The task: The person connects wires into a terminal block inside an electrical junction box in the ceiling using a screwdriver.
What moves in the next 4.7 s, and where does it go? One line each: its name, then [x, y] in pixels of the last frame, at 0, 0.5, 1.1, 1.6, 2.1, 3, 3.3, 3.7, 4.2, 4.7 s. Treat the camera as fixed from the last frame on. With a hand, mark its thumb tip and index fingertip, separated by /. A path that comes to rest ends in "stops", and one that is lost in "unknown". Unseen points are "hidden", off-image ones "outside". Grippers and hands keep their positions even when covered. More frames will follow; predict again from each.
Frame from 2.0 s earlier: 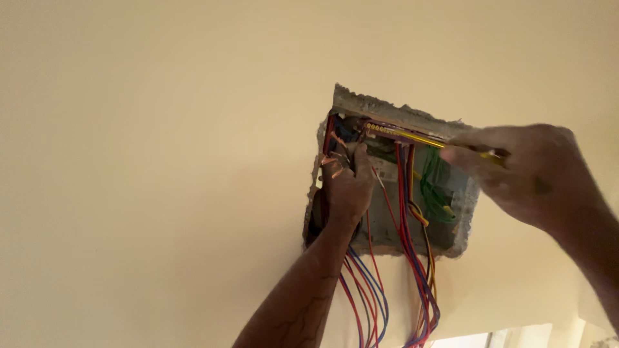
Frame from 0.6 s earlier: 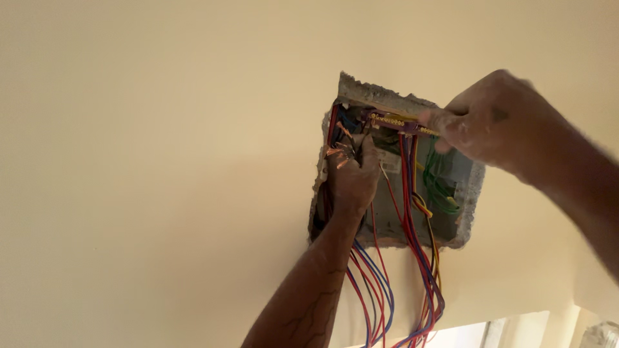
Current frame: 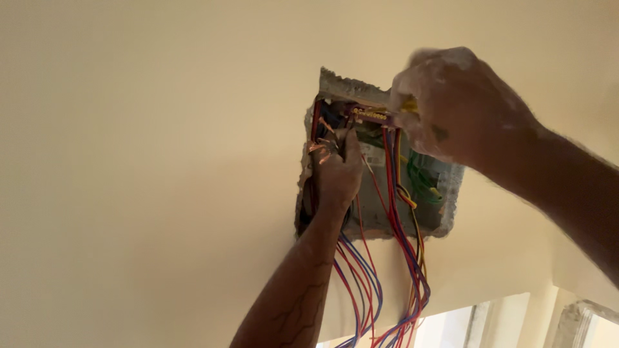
yellow screwdriver: [401, 106] [412, 108] [412, 108] [411, 106] [411, 106] [400, 107] [401, 109] [398, 109] [393, 108] [387, 106]
right hand: [391, 120]/[405, 117] [402, 113]/[417, 110] [394, 120]/[411, 112] [397, 118]/[408, 112] [405, 119]/[408, 106] [389, 112]/[422, 103] [391, 120]/[419, 104] [392, 118]/[415, 101] [422, 118]/[430, 90] [415, 116]/[415, 88]

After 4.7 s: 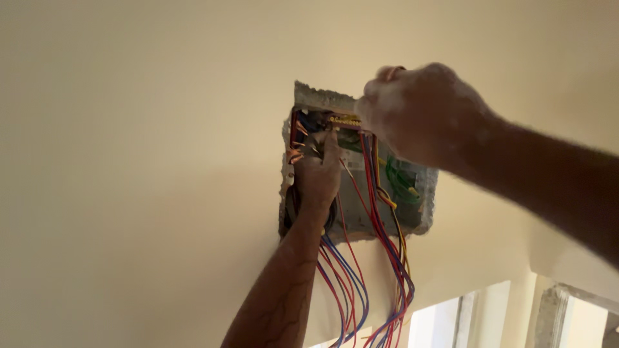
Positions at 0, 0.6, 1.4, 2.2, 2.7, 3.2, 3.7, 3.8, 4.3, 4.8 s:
yellow screwdriver: [352, 119] [349, 127] [343, 124] [349, 127] [366, 119] [358, 123] [357, 126] [361, 123] [384, 109] [383, 122]
bunch of black wires with stripped copper ends: [308, 147] [301, 152] [296, 154] [306, 156] [313, 149] [303, 153] [312, 159] [307, 161] [336, 184] [334, 172]
left hand: [331, 136]/[336, 142] [326, 140]/[328, 143] [322, 144]/[325, 147] [327, 145]/[324, 142] [334, 143]/[328, 137] [326, 142]/[323, 137] [333, 148]/[330, 145] [329, 151]/[328, 152] [360, 168]/[356, 161] [366, 160]/[370, 149]
right hand: [377, 127]/[375, 102] [401, 128]/[407, 117] [361, 126]/[388, 129] [389, 139]/[387, 110] [377, 116]/[404, 134] [371, 137]/[394, 133] [394, 150]/[396, 135] [381, 143]/[403, 149] [387, 153]/[386, 157] [367, 145]/[369, 153]

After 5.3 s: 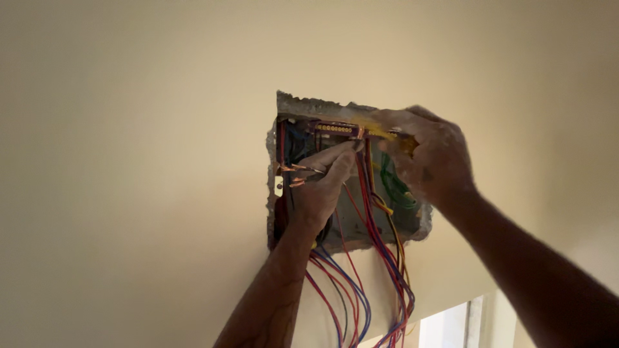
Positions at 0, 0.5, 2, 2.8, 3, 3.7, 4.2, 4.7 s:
yellow screwdriver: [385, 134] [377, 174] [403, 196] [336, 121] [371, 107] [393, 137] [385, 147] [390, 145]
left hand: [347, 156]/[351, 146] [363, 161]/[368, 158] [355, 160]/[361, 152] [359, 158]/[366, 156] [363, 158]/[375, 152] [354, 156]/[361, 144] [348, 159]/[360, 154] [362, 159]/[369, 163]
right hand: [383, 139]/[376, 117] [386, 157]/[378, 145] [383, 203]/[376, 193] [339, 142]/[347, 138] [365, 138]/[375, 133] [383, 164]/[390, 157] [382, 151]/[380, 139] [380, 154]/[383, 142]

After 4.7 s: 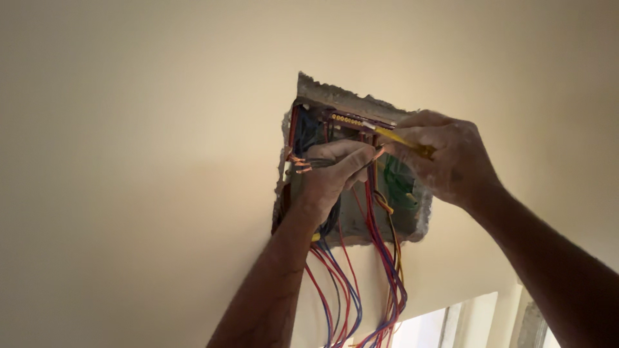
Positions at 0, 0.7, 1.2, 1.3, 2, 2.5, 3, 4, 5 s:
yellow screwdriver: [399, 139] [400, 145] [387, 169] [388, 179] [394, 185] [435, 132] [389, 199] [440, 130] [419, 140]
bunch of black wires with stripped copper ends: [319, 162] [322, 162] [324, 161] [326, 162] [328, 168] [333, 172] [331, 170] [337, 172] [333, 168]
left hand: [369, 151]/[374, 156] [369, 149]/[378, 151] [371, 156]/[378, 151] [374, 160]/[377, 155] [374, 162]/[379, 160] [375, 166]/[378, 164] [379, 166]/[383, 165] [380, 170]/[383, 169] [375, 165]/[377, 161]
right hand: [388, 147]/[392, 135] [389, 151]/[385, 134] [395, 159]/[386, 144] [398, 161]/[391, 149] [413, 176]/[393, 149] [399, 159]/[393, 175] [391, 171]/[394, 165] [401, 166]/[401, 177] [394, 167]/[393, 174]

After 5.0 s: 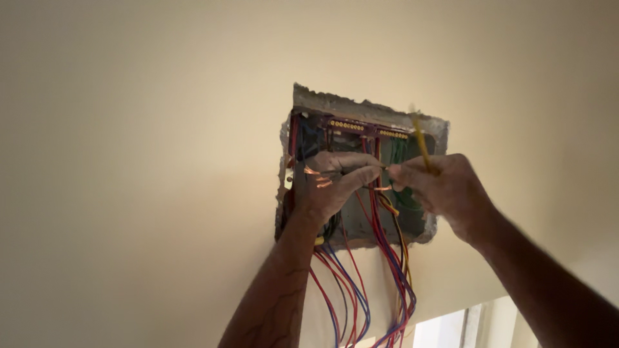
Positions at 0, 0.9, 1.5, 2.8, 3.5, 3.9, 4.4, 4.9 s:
yellow screwdriver: [422, 143] [408, 116] [407, 119] [404, 134] [399, 131] [391, 129] [388, 127] [385, 124]
bunch of black wires with stripped copper ends: [336, 174] [322, 165] [319, 164] [328, 158] [323, 161] stops
left hand: [377, 170]/[379, 165] [360, 150]/[369, 152] [360, 148]/[368, 150] [345, 140]/[341, 145] [336, 141]/[331, 149] stops
right hand: [397, 171]/[397, 177] [378, 143]/[377, 145] [376, 139]/[375, 150] [396, 159]/[416, 170] [398, 144]/[413, 132] [384, 139]/[399, 129] [382, 138]/[398, 127] [382, 133]/[397, 126]

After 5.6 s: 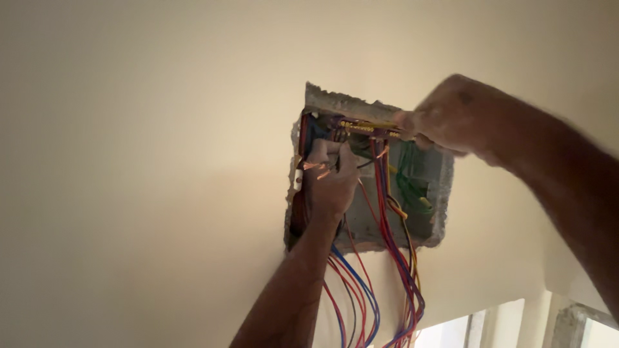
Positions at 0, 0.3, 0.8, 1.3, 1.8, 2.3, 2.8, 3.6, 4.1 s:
yellow screwdriver: [387, 127] [378, 121] [395, 120] [399, 123] [398, 123] [406, 122] [408, 123] [399, 114] [403, 117]
bunch of black wires with stripped copper ends: [331, 166] [331, 165] [329, 167] [330, 169] [328, 167] [327, 166] [327, 166] [321, 165] [316, 159]
right hand: [397, 121]/[424, 145] [390, 134]/[411, 119] [382, 125]/[401, 117] [389, 128]/[398, 117] [389, 132]/[405, 121] [389, 137]/[402, 124] [397, 134]/[413, 125] [365, 139]/[360, 148] [359, 139]/[356, 136]

